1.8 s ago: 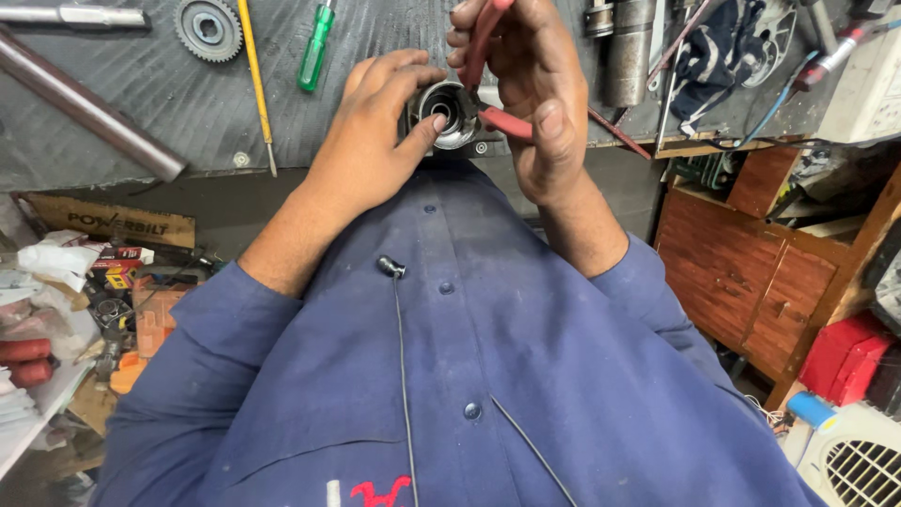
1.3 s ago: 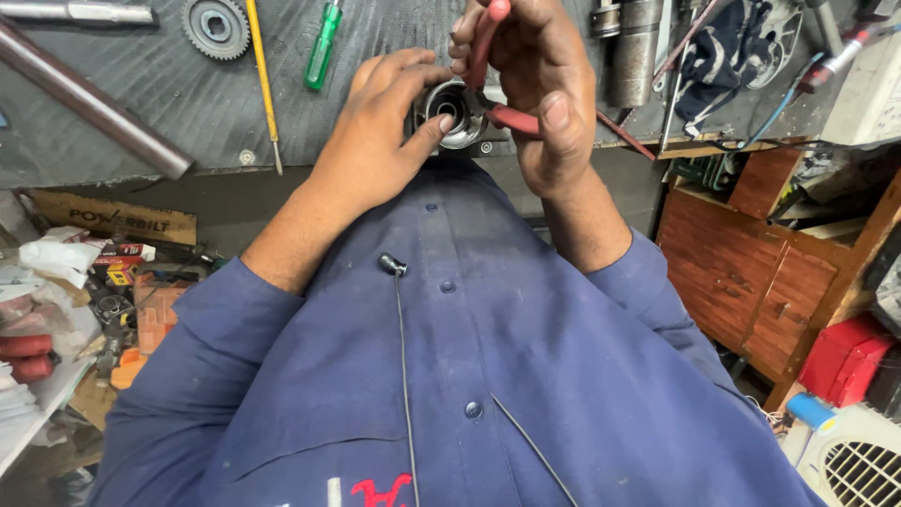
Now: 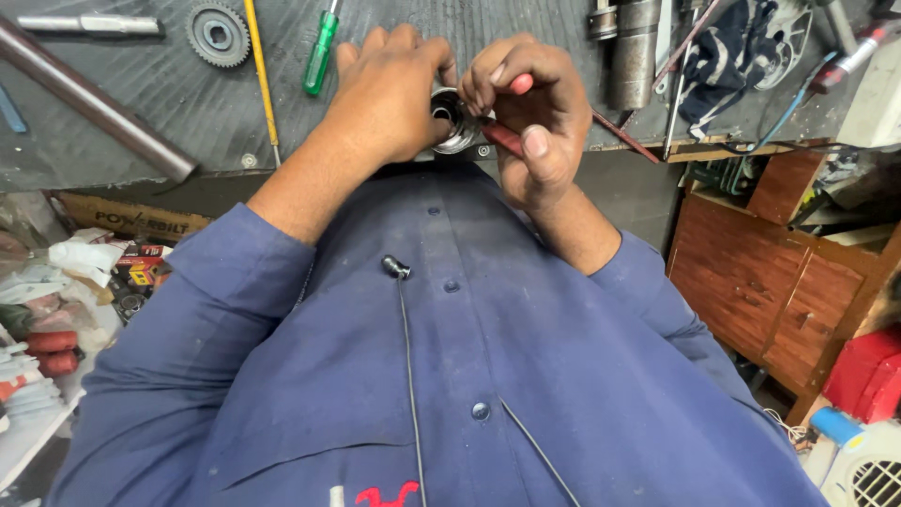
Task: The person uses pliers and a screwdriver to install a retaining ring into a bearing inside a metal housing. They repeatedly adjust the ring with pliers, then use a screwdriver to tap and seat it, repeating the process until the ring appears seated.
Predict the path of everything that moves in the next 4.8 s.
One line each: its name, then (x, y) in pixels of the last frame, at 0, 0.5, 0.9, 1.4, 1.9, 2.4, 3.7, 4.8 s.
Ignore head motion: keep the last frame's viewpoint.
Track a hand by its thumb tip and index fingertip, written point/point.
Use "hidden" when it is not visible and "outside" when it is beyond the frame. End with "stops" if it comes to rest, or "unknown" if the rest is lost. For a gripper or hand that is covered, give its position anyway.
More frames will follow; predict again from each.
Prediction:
red-handled circlip pliers: (490, 120) (479, 129) (483, 118) (485, 119) (486, 117) (484, 123) (476, 139) (479, 148)
left hand: (444, 131)/(444, 78) (447, 133)/(439, 77) (441, 119)/(434, 79) (438, 107)/(437, 84) (438, 107)/(437, 84) (438, 107)/(434, 86) (445, 106)/(434, 86) (450, 132)/(441, 83)
right hand: (525, 141)/(499, 85) (496, 179)/(463, 69) (539, 174)/(509, 40) (543, 177)/(517, 57) (547, 169)/(520, 43) (536, 169)/(510, 72) (490, 179)/(463, 103) (487, 173)/(478, 129)

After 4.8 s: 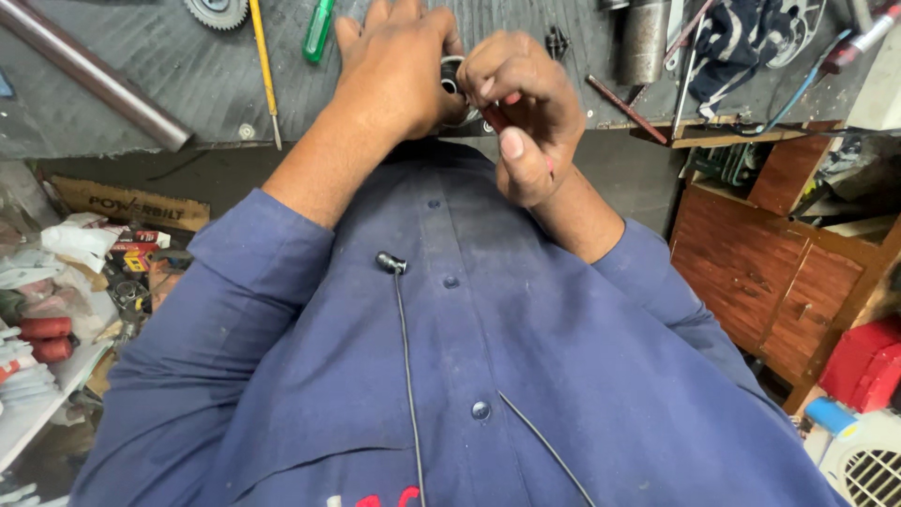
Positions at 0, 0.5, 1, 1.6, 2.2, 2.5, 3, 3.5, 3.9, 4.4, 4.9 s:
red-handled circlip pliers: (491, 110) (495, 89) (506, 96) (499, 74) (499, 72) (497, 72) (499, 68) (500, 73) stops
right hand: (500, 135)/(490, 90) (546, 142)/(534, 22) (562, 140)/(541, 40) (566, 111)/(525, 20) (566, 109)/(526, 13) (564, 109)/(524, 13) (566, 107)/(531, 6) (563, 105)/(527, 5) (560, 103)/(525, 7) (555, 110)/(517, 16) (553, 111)/(518, 23)

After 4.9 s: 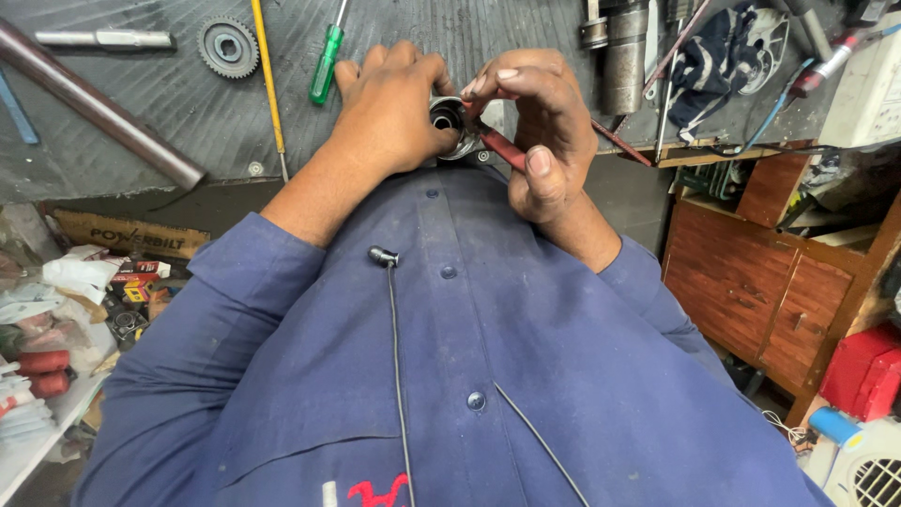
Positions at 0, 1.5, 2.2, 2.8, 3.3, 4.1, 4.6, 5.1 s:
red-handled circlip pliers: (486, 123) (467, 152) (465, 154) (457, 149) (594, 99) (428, 34) outside outside
long yellow-shaft screwdriver with green handle: (268, 76) (268, 76) (268, 76) (268, 76) (268, 76) (268, 76) (268, 76) (355, 132)
left hand: (451, 137)/(441, 94) (443, 114)/(434, 95) (448, 136)/(437, 92) (447, 137)/(438, 91) (443, 146)/(435, 99) (317, 67)/(391, 42) (166, 48)/(125, 2) unknown
right hand: (536, 153)/(502, 77) (518, 148)/(490, 92) (514, 154)/(489, 110) (522, 168)/(503, 86) (711, 139)/(753, 14) (438, 242)/(420, 145) (509, 130)/(519, 96) (497, 160)/(525, 100)

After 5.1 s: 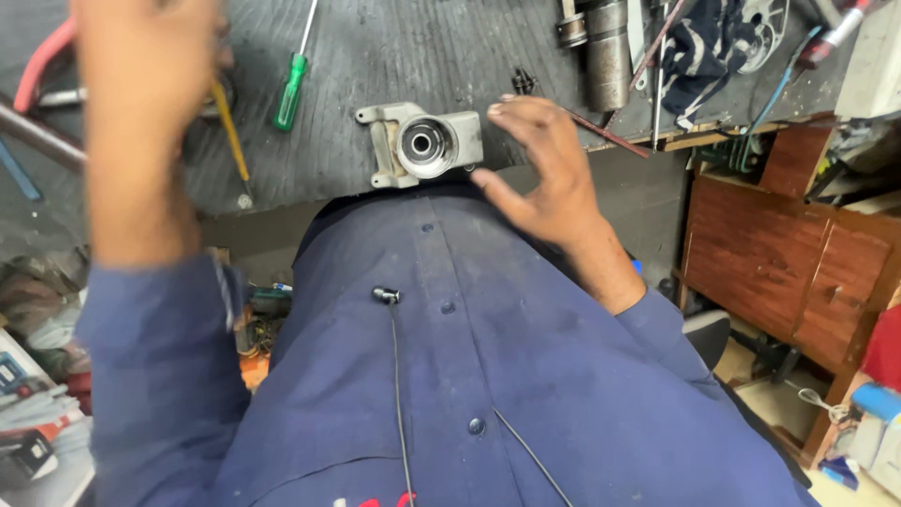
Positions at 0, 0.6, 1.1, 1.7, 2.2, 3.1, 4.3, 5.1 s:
long yellow-shaft screwdriver with green handle: (308, 195) (395, 213) (417, 237) (430, 234) (425, 232) (411, 213) (406, 198) (415, 173)
metal bearing housing: (420, 145) (425, 133) (422, 133) (422, 130) (424, 128) (426, 129) (427, 119) (425, 140)
right hand: (477, 172)/(495, 113) (412, 192)/(463, 77) (414, 178)/(460, 75) (414, 178)/(459, 75) (398, 174)/(436, 80) (396, 150)/(424, 102) (395, 142)/(449, 64) (393, 170)/(450, 84)

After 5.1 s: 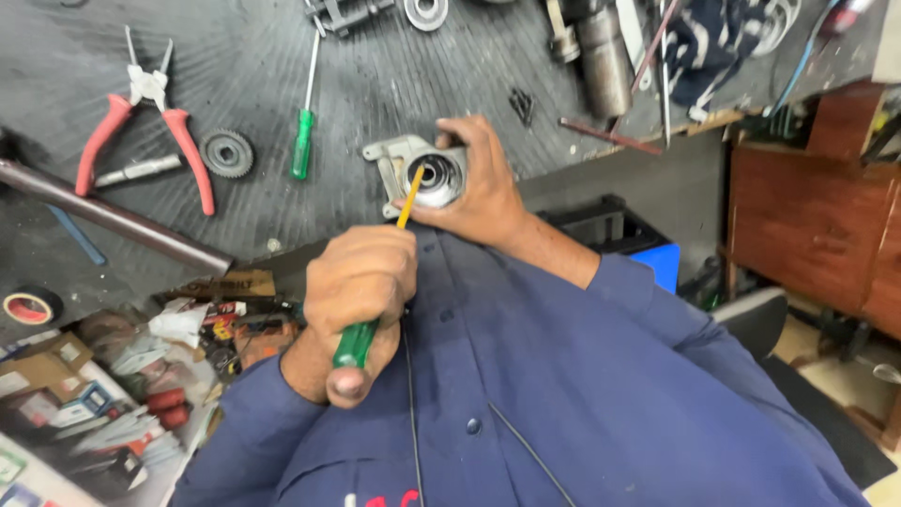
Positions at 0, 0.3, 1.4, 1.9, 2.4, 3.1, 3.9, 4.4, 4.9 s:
long yellow-shaft screwdriver with green handle: (394, 239) (417, 229) hidden (437, 206) (469, 234) (446, 248) (527, 243) (553, 243) (566, 215)
metal bearing housing: (424, 175) (425, 176) (425, 183) (422, 185) (413, 240) (436, 172) (452, 207) (452, 218) (448, 208)
left hand: (343, 379)/(371, 316) (383, 345)/(385, 296) (504, 171)/(460, 155) (449, 210)/(427, 202) (479, 254)/(479, 211) (449, 187)/(409, 134) (456, 222)/(426, 167) (454, 232)/(426, 177) (447, 227)/(418, 169)
right hand: (398, 204)/(441, 121) (410, 206)/(439, 144) (405, 196)/(438, 149) (409, 228)/(426, 151) (500, 302)/(497, 199) (543, 243)/(521, 246) (669, 277)/(669, 261) (705, 230)/(692, 242) (766, 213)/(732, 212)

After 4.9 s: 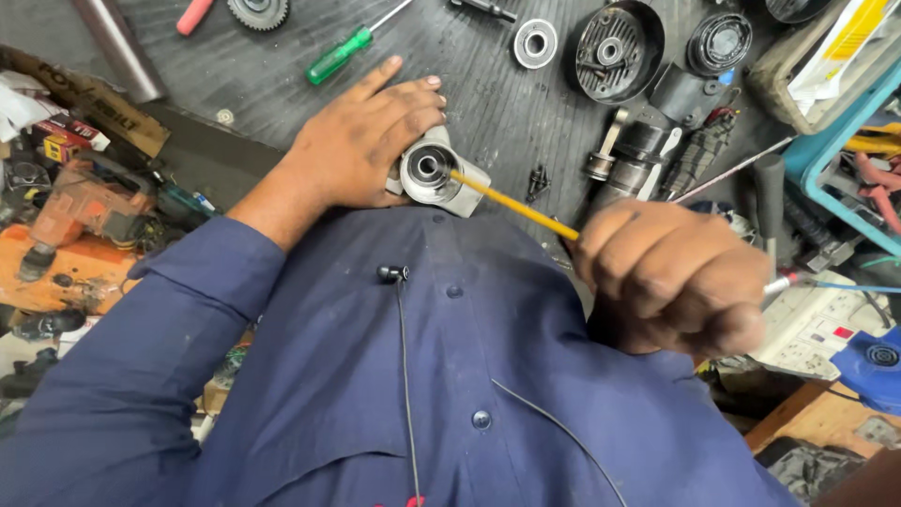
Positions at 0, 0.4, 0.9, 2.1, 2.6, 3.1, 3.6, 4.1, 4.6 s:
red-handled circlip pliers: (196, 14) (196, 14) (196, 14) (196, 14) (196, 14) (196, 14) (196, 14) (196, 14) outside
long yellow-shaft screwdriver with green handle: (566, 232) (540, 220) (507, 216) (507, 212) (590, 239) (555, 128) (270, 28) (279, 10) (279, 10)
metal bearing housing: (434, 172) (434, 165) (436, 168) (440, 172) (435, 156) (433, 159) (419, 159) (410, 167) (410, 167)
left hand: (418, 189)/(440, 118) (423, 187)/(438, 113) (424, 186)/(441, 114) (423, 182)/(445, 112) (425, 184)/(442, 106) (413, 191)/(428, 101) outside outside outside
right hand: (740, 318)/(681, 316) (683, 321)/(649, 317) (582, 337)/(600, 322) (611, 264)/(597, 279) (850, 330)/(742, 320) (712, 187)/(682, 186) (402, 172)/(431, 125) (396, 208)/(414, 185) (404, 255)/(430, 247)

